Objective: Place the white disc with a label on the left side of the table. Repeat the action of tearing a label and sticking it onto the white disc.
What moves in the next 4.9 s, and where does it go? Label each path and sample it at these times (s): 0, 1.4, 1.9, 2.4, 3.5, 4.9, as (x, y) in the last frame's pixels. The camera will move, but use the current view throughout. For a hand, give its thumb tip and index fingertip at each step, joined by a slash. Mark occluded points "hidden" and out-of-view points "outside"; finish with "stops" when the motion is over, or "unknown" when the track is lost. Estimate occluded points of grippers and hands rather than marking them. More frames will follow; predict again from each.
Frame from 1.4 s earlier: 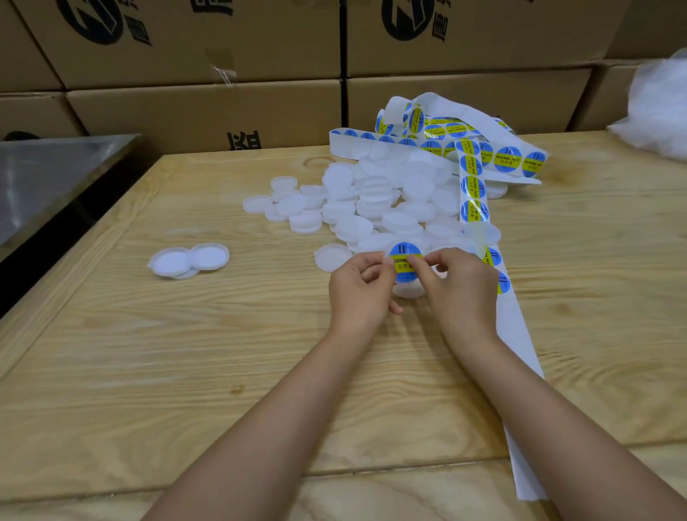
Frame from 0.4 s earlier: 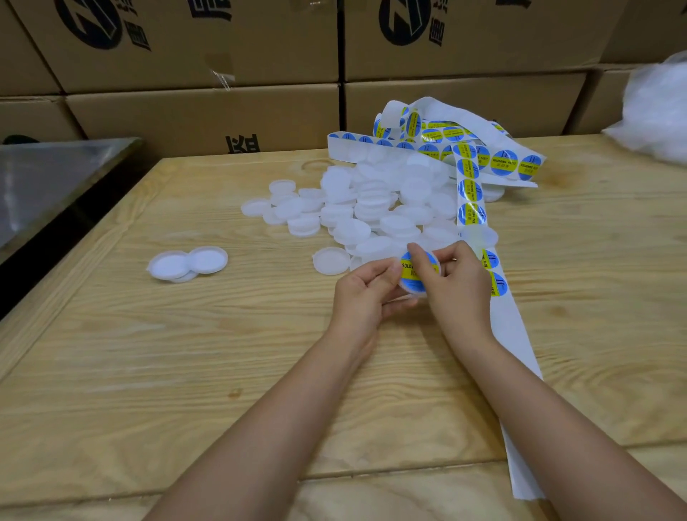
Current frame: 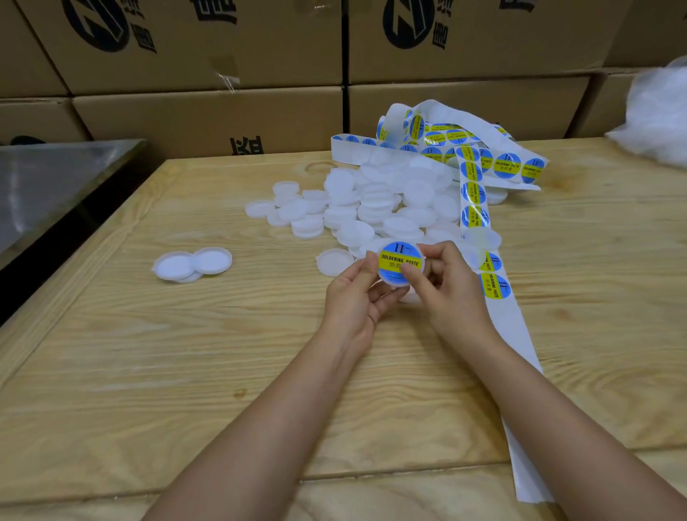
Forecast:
white disc with blue and yellow label: (400, 263) hidden (206, 262) stops
white plastic disc: hidden (453, 300) (453, 300) (453, 300) (453, 300) (421, 267)
round blue and yellow label: (495, 286) (495, 286) (496, 284) (503, 293) (467, 240) (423, 262)
left hand: (375, 251)/(394, 257) (244, 243)/(245, 230) (473, 280)/(482, 267) (480, 275)/(480, 270) (438, 291)/(433, 250) (400, 259)/(413, 262)
right hand: (404, 263)/(414, 255) (490, 287)/(488, 265) (485, 291)/(488, 273) (499, 279)/(485, 277) (480, 244)/(483, 250) (436, 255)/(436, 270)

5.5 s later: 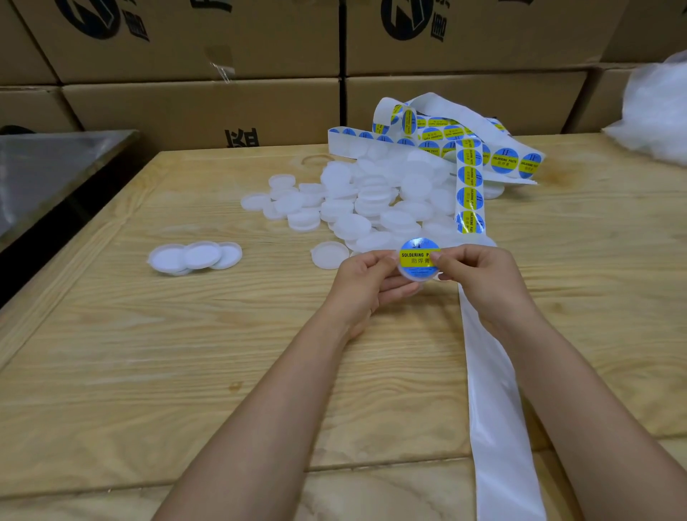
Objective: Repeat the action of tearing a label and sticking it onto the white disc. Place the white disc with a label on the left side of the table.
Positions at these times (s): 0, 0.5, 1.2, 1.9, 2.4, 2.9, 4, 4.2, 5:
white plastic disc: (419, 260) (416, 261) (412, 262) (416, 254) (422, 253) (413, 260) (199, 243) (197, 244) (190, 248)
left hand: (398, 255)/(410, 257) (395, 254)/(398, 256) (408, 259)/(401, 259) (403, 252)/(409, 255) (415, 248)/(416, 242) (392, 243)/(409, 252) (203, 251)/(200, 251) (217, 235)/(211, 231) (467, 289)/(462, 278)
right hand: (430, 254)/(430, 263) (427, 254)/(433, 268) (423, 255)/(428, 270) (417, 241)/(429, 232) (402, 247)/(425, 248) (433, 242)/(435, 263) (481, 272)/(485, 256) (472, 285)/(489, 282) (468, 324)/(474, 260)

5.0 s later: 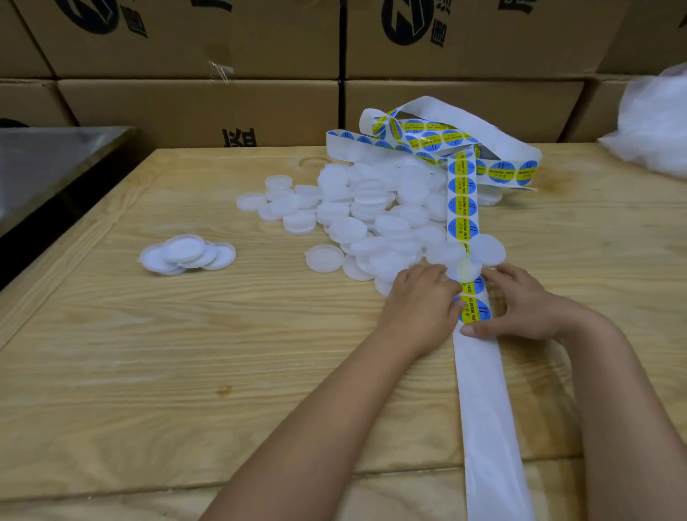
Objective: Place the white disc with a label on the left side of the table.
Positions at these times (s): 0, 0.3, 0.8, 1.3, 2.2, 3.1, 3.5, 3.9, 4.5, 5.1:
white plastic disc: hidden hidden hidden hidden hidden hidden hidden (410, 252) (404, 265) (404, 267)
round blue and yellow label: (472, 310) (472, 310) (472, 310) (464, 286) (415, 254) (452, 229) (408, 224) (459, 206) (431, 233) (406, 266)
left hand: (461, 295)/(456, 285) (462, 302)/(461, 284) (454, 301)/(458, 284) (462, 307)/(459, 305) (401, 266)/(397, 265) (386, 266)/(398, 256) (405, 278)/(409, 246) (401, 267)/(396, 259) (379, 256)/(398, 259) (384, 261)/(399, 265)
right hand: (462, 331)/(469, 266) (460, 332)/(466, 269) (488, 280)/(463, 279) (469, 289)/(464, 270) (427, 259)/(426, 263) (433, 275)/(446, 226) (431, 276)/(413, 232) (424, 253)/(456, 214) (444, 234)/(442, 238) (418, 255)/(411, 272)

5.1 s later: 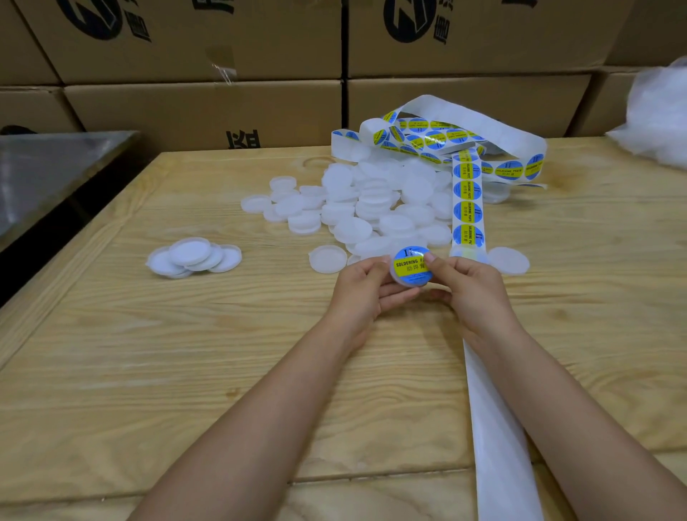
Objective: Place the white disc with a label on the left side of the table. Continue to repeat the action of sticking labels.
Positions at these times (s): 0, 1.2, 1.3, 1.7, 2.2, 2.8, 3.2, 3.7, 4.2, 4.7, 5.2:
white plastic disc: (410, 266) (406, 264) (405, 264) (419, 270) (407, 258) (413, 263) (264, 225) (231, 242) (225, 246) stops
white plastic disc: (507, 260) (507, 260) (507, 260) (507, 260) (507, 260) (507, 260) (500, 259) (506, 265) (464, 262) (428, 283) (428, 283)
left hand: (390, 260)/(405, 265) (390, 260)/(403, 264) (393, 260)/(405, 263) (405, 267)/(415, 265) (383, 248)/(406, 256) (390, 255)/(409, 265) (263, 234)/(258, 242) (235, 265)/(232, 239) (420, 312)/(433, 307) (477, 332)/(490, 325) (452, 293)/(465, 259)
right hand: (425, 254)/(418, 272) (412, 258)/(432, 231) (414, 256)/(426, 240) (418, 245)/(441, 268) (397, 261)/(423, 250) (438, 239)/(438, 251) (489, 260)/(503, 238) (505, 275)/(511, 263) (453, 267)/(465, 248) (496, 271)/(482, 253) (495, 277)/(470, 265)

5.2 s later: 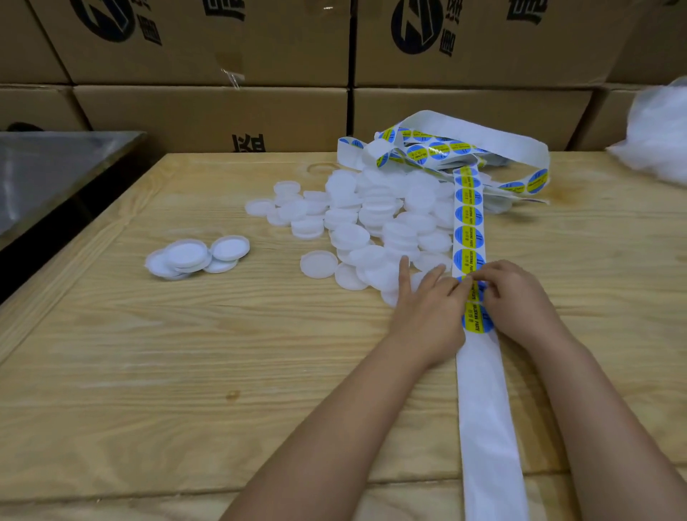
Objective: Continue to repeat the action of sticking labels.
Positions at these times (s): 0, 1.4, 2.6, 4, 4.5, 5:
white plastic disc: (430, 291) (430, 291) (411, 277) (409, 277) (407, 277) (405, 269)
round blue and yellow label: (476, 292) (412, 258) (416, 220) (411, 276) (407, 276) (405, 268)
left hand: (453, 302)/(467, 269) (397, 264)/(397, 262) (388, 266)/(397, 272) (391, 268)/(399, 275) (386, 274)/(395, 275) (384, 266)/(391, 270)
right hand: (496, 287)/(471, 275) (435, 264)/(429, 264) (405, 298)/(423, 239) (423, 270)/(426, 283) (418, 273)/(425, 282) (416, 262)/(432, 247)

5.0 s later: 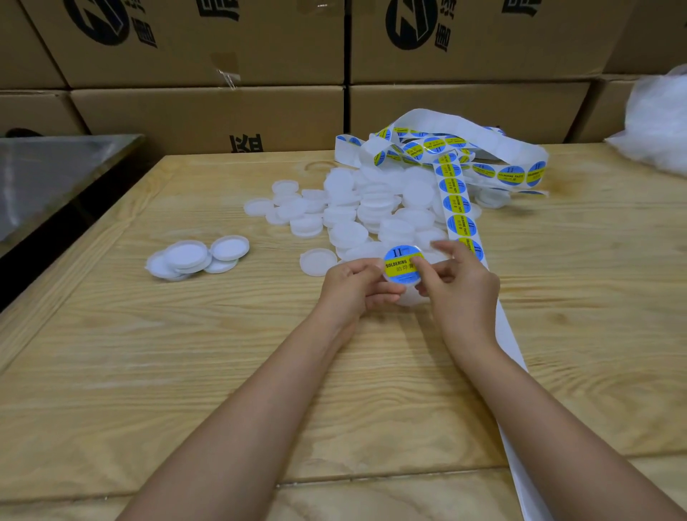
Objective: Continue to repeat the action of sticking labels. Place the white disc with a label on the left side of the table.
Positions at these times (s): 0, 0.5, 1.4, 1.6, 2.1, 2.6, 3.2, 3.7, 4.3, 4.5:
white plastic disc: (404, 265) (413, 271) (400, 266) (295, 218) (260, 232) (226, 246) stops
long white strip of labels: (468, 248) (468, 248) (468, 248) (465, 249) (465, 254) (458, 267) (463, 272) (462, 268) (465, 250) (465, 250)
round blue and yellow label: hidden hidden hidden (472, 288) (472, 288) (472, 288) (472, 288) (479, 286) (415, 262) (413, 261)
left hand: (383, 262)/(390, 267) (392, 269)/(402, 271) (375, 259)/(384, 264) (299, 231)/(301, 230) (219, 257)/(214, 258) (380, 273)/(391, 264) (467, 294)/(461, 274) (465, 290)/(462, 285) (410, 261)/(405, 261) (410, 264)/(408, 262)
right hand: (414, 257)/(430, 243) (396, 261)/(430, 267) (449, 244)/(448, 249) (481, 252)/(475, 240) (471, 286)/(468, 262) (466, 294)/(457, 259) (491, 273)/(465, 259) (481, 256)/(459, 271) (445, 248)/(442, 252) (434, 261)/(438, 265)

